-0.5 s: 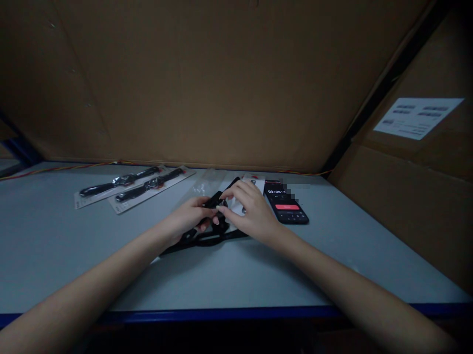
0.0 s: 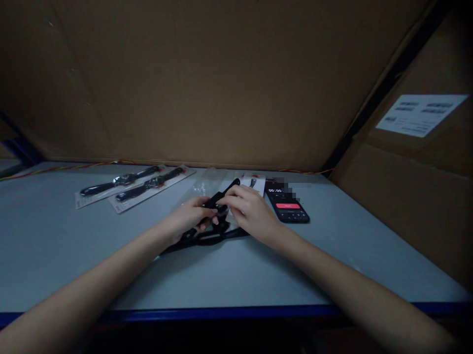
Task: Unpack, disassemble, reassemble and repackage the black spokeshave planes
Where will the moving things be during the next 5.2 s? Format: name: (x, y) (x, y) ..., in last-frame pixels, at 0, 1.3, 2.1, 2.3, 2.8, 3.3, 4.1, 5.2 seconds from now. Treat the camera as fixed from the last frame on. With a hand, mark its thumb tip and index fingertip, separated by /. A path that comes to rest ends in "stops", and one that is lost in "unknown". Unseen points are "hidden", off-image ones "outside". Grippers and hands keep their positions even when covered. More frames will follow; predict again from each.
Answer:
black spokeshave plane: (216, 201) (217, 200) (211, 197) (209, 194) (221, 197) (204, 184) (203, 186) (211, 222)
black cap iron and blade: hidden hidden (216, 199) (214, 196) (224, 201) (222, 213) (222, 208) (222, 208)
left hand: (221, 214)/(220, 210) (221, 213)/(220, 209) (216, 207)/(216, 205) (214, 204)/(213, 203) (226, 207)/(224, 201) (205, 186)/(201, 188) (217, 192)/(212, 190) (225, 218)/(234, 214)
right hand: (231, 205)/(218, 207) (224, 207)/(220, 208) (230, 212)/(225, 208) (226, 213)/(225, 214) (221, 200)/(231, 210) (220, 210)/(235, 216) (216, 202)/(216, 194) (241, 174)/(243, 191)

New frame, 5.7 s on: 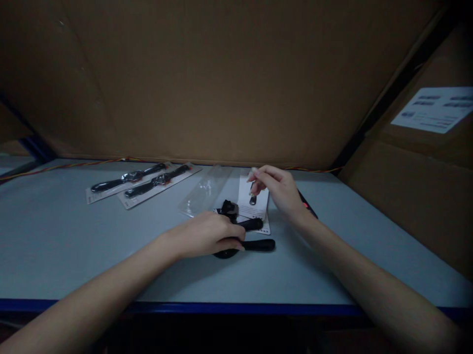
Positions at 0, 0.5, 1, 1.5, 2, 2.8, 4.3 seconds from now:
black spokeshave plane: (160, 180) (160, 180) (160, 177) (166, 183) (176, 159) (203, 193) (200, 191)
white printed backing card: (160, 186) (160, 186) (162, 185) (173, 184) (183, 162) (212, 196) (253, 161)
clear plastic blister shell: (158, 182) (158, 182) (160, 181) (168, 184) (178, 160) (202, 197) (194, 202)
left hand: (243, 250)/(241, 249) (238, 245)/(235, 232) (178, 181)/(169, 173) (171, 192)/(175, 176) (177, 169)/(186, 151) (198, 213)/(214, 200) (196, 211)/(196, 207)
right hand: (254, 170)/(251, 182) (251, 172)/(249, 184) (251, 172)/(249, 185) (250, 172)/(247, 185) (251, 167)/(236, 179) (248, 185)/(244, 173) (291, 149)/(291, 148)

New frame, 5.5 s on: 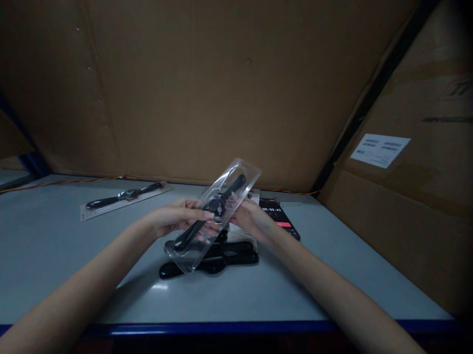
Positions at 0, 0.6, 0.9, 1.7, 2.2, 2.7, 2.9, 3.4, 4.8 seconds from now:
black spokeshave plane: (215, 208) (257, 192) (258, 192) (252, 196) (244, 201) (229, 209) (224, 208) (218, 211) (215, 208)
clear plastic blister shell: (214, 212) (203, 209) (197, 210) (181, 201) (182, 203) (176, 208) stops
black cap iron and blade: hidden (260, 192) (261, 193) (254, 197) (246, 203) (231, 211) (227, 210) (220, 214) (218, 209)
small silver thumbscrew: hidden (261, 192) (262, 193) (255, 196) (247, 202) (231, 212) (227, 212) (222, 217) (220, 211)
left hand: (214, 218)/(216, 217) (208, 199)/(202, 202) (205, 199)/(194, 203) (182, 192)/(182, 192) (186, 194)/(183, 191) (231, 218)/(234, 215) (228, 218)/(229, 216) (221, 223)/(222, 219) (219, 217)/(221, 207)
right hand: (232, 196)/(224, 199) (264, 184)/(269, 192) (265, 185)/(271, 191) (259, 187)/(265, 193) (249, 191)/(254, 196) (235, 197)/(236, 204) (235, 197)/(238, 194) (224, 222)/(226, 222) (235, 219)/(223, 218)

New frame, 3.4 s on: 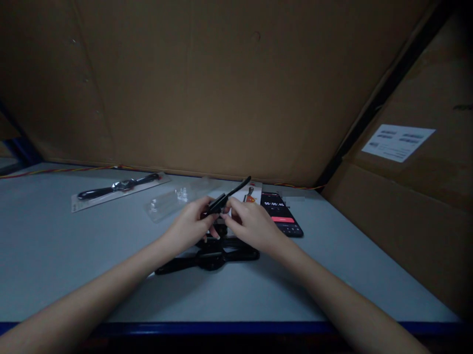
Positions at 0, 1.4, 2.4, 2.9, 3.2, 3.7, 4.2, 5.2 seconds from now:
left hand: (221, 217)/(222, 213) (219, 211)/(221, 201) (219, 211)/(220, 202) (218, 211)/(220, 203) (219, 211)/(220, 204) (217, 212)/(220, 204) (220, 218)/(222, 208) (220, 216)/(222, 208)
right hand: (224, 216)/(226, 217) (236, 213)/(223, 212) (238, 211)/(221, 210) (237, 211)/(219, 210) (235, 211)/(216, 205) (236, 208)/(223, 207) (230, 214)/(220, 215) (226, 214)/(226, 209)

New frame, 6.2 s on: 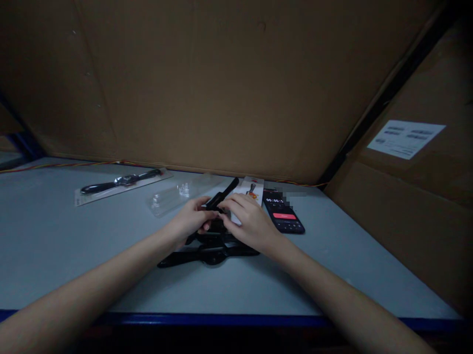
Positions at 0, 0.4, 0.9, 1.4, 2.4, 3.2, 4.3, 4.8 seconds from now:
black spokeshave plane: (215, 203) (209, 197) (205, 195) (221, 200) (205, 202) (225, 278) (220, 272) (220, 272)
black cap iron and blade: (218, 205) (213, 199) (209, 197) (224, 204) (220, 216) stops
left hand: (222, 215)/(222, 209) (215, 207)/(216, 199) (211, 203)/(211, 197) (225, 211)/(222, 202) (206, 203)/(202, 209) (224, 272)/(226, 269) unknown
right hand: (225, 213)/(218, 211) (231, 206)/(226, 206) (225, 214)/(220, 212) (221, 205)/(231, 211) (244, 198)/(247, 206) (252, 187)/(251, 196) (229, 207)/(230, 215) (230, 206)/(231, 215)

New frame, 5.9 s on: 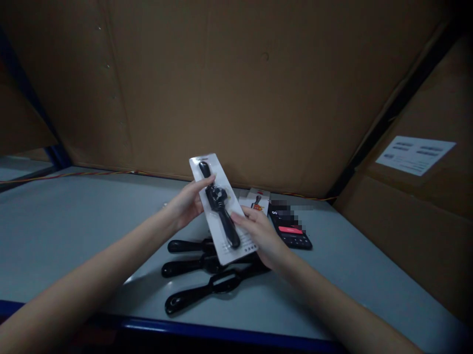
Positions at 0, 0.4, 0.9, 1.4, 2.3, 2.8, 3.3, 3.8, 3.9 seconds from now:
black spokeshave plane: (217, 199) (219, 196) (225, 211) (230, 222) (226, 225) (224, 224) (211, 195) (231, 215) (232, 213)
white printed backing card: (221, 208) (223, 207) (229, 214) (239, 215) (261, 203) (299, 183) (250, 212) (249, 232) (249, 232)
clear plastic blister shell: (219, 206) (221, 204) (222, 224) (225, 233) (219, 229) (219, 230) (210, 204) (229, 222) (228, 218)
left hand: (220, 182)/(222, 183) (225, 201)/(223, 190) (233, 226)/(233, 203) (232, 244)/(241, 228) (224, 241)/(228, 238) (220, 238)/(222, 233) (216, 206)/(213, 206) (228, 226)/(232, 223) (228, 222)/(230, 217)
right hand: (227, 214)/(224, 215) (228, 216)/(225, 215) (239, 215)/(232, 204) (254, 199)/(253, 190) (294, 178)/(294, 176) (304, 180)/(304, 177) (264, 197)/(271, 187) (242, 199)/(234, 201) (246, 196)/(242, 200)

